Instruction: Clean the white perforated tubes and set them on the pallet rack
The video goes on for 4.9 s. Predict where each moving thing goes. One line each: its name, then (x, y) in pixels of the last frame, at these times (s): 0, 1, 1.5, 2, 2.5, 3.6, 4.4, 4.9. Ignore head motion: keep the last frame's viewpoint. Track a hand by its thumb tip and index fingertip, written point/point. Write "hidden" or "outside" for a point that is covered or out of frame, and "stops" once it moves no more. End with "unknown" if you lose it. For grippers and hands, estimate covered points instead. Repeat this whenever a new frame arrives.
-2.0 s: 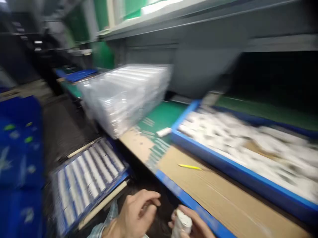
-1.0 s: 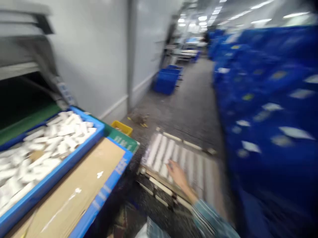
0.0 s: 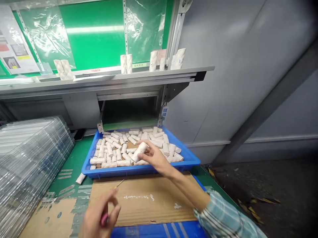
white perforated tube: (140, 151) (140, 167) (140, 168) (139, 168) (141, 167) (142, 171) (142, 167) (143, 171)
pink-handled knife: (104, 219) (120, 173) (120, 175) (120, 174) (121, 176) (123, 177) (119, 166) (101, 178)
left hand: (121, 197)/(118, 178) (135, 169)/(135, 162) (135, 171)/(135, 164) (135, 170)/(135, 163) (134, 172)/(137, 165) (138, 176)/(140, 167) (125, 167)/(125, 160) (135, 173)/(133, 166)
right hand: (136, 152)/(136, 144) (144, 166)/(137, 162) (145, 167)/(138, 163) (144, 168)/(137, 162) (150, 166)/(139, 159) (151, 168)/(142, 168) (145, 170)/(142, 163) (145, 175)/(143, 165)

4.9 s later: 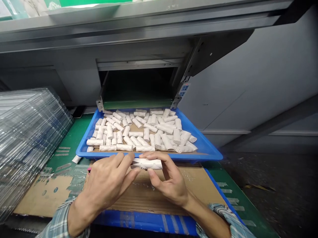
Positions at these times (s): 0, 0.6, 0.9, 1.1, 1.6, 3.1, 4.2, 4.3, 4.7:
white perforated tube: (146, 164) (147, 165) (148, 165) (147, 165) (147, 160) (137, 162) stops
pink-handled knife: (90, 169) (91, 171) (91, 171) (90, 170) (124, 167) (125, 169) (128, 162) (128, 164) (123, 166)
left hand: (135, 167)/(133, 156) (139, 170)/(135, 157) (139, 170)/(135, 156) (139, 171)/(135, 157) (140, 165)/(140, 154) (137, 170)/(134, 154) (136, 166)/(127, 167) (135, 166)/(127, 168) (136, 167)/(132, 158)
right hand: (147, 168)/(146, 158) (147, 170)/(146, 160) (148, 170)/(147, 161) (148, 171)/(147, 161) (149, 167)/(147, 150) (141, 166)/(137, 153) (142, 165)/(134, 156) (143, 165)/(134, 155) (139, 169)/(134, 153)

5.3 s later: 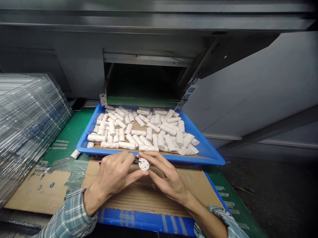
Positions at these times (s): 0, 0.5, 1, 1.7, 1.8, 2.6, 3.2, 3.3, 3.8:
white perforated tube: (144, 164) (145, 164) (145, 164) (147, 164) (150, 163) stops
pink-handled knife: (135, 161) (135, 162) (133, 170) (129, 162) hidden hidden hidden hidden hidden
left hand: (148, 170)/(133, 164) (147, 170)/(135, 163) (145, 170)/(143, 157) (137, 163)/(142, 150) (135, 162)/(143, 151) (139, 166)/(149, 156) stops
right hand: (148, 168)/(139, 154) (148, 166)/(139, 155) (146, 169)/(142, 156) (148, 170)/(144, 158) (148, 167)/(147, 157) (151, 163)/(153, 158) stops

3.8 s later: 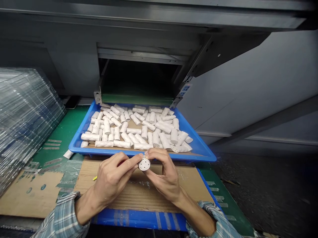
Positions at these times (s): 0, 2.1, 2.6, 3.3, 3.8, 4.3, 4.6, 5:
white perforated tube: (144, 163) outside hidden hidden hidden hidden hidden hidden
white perforated tube: (124, 127) (124, 127) (124, 127) (143, 142) (152, 166) (148, 158) (149, 159) (152, 160)
yellow-handled needle file: (95, 178) (95, 178) (95, 178) (95, 178) hidden hidden hidden (108, 171)
pink-handled knife: hidden hidden hidden (127, 144) (125, 160) (117, 160) (118, 160) (99, 170)
right hand: (143, 162)/(145, 158) outside unknown

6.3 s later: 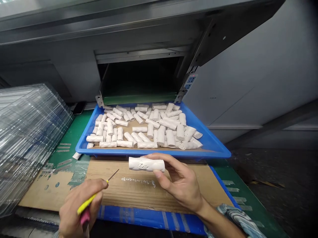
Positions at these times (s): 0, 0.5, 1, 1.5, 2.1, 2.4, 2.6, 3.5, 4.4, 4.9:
white perforated tube: (147, 165) (146, 166) (146, 166) (144, 166) (145, 155) (147, 164) (146, 164) (148, 163) (145, 164) (144, 158)
yellow-handled needle file: (95, 196) (110, 196) (127, 196) (125, 195) (84, 204) (112, 199) (116, 201) (100, 192) hidden hidden
pink-handled knife: (85, 219) (90, 202) (95, 185) (102, 206) (65, 235) (99, 229) (102, 232) (89, 220) (119, 172) (120, 167)
right hand: (152, 170)/(148, 158) (152, 171)/(147, 159) (151, 171)/(146, 159) (151, 171)/(145, 160) (151, 162)/(147, 151) (151, 168)/(147, 157) (152, 169)/(148, 158) (153, 168)/(149, 157) (152, 170)/(147, 158) (157, 162)/(146, 148)

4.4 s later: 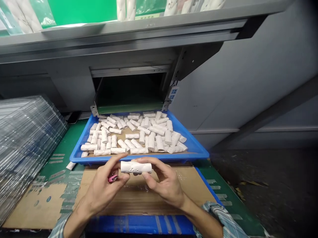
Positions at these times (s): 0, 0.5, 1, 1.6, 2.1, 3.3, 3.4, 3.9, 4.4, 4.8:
white perforated tube: (136, 168) (135, 162) (135, 163) (134, 165) (137, 166) (139, 182) (139, 181) (134, 173) (134, 170) (133, 169)
pink-handled knife: (113, 177) (113, 172) (113, 173) (114, 164) (120, 167) (128, 184) (127, 181) (124, 173) stops
left hand: (127, 172)/(127, 157) (130, 165)/(130, 157) (129, 168)/(131, 159) (120, 164)/(121, 159) (121, 165)/(122, 173) (139, 191)/(127, 188) (140, 191)/(129, 184) (135, 177)/(124, 178) (132, 175)/(124, 177) (130, 175)/(128, 170)
right hand: (142, 173)/(138, 162) (146, 164)/(137, 153) (144, 166)/(136, 154) (138, 170)/(132, 159) (141, 168)/(132, 161) (140, 175)/(136, 176) (140, 176)/(135, 176) (135, 177)/(128, 168) (135, 175)/(130, 165) (135, 174)/(131, 163)

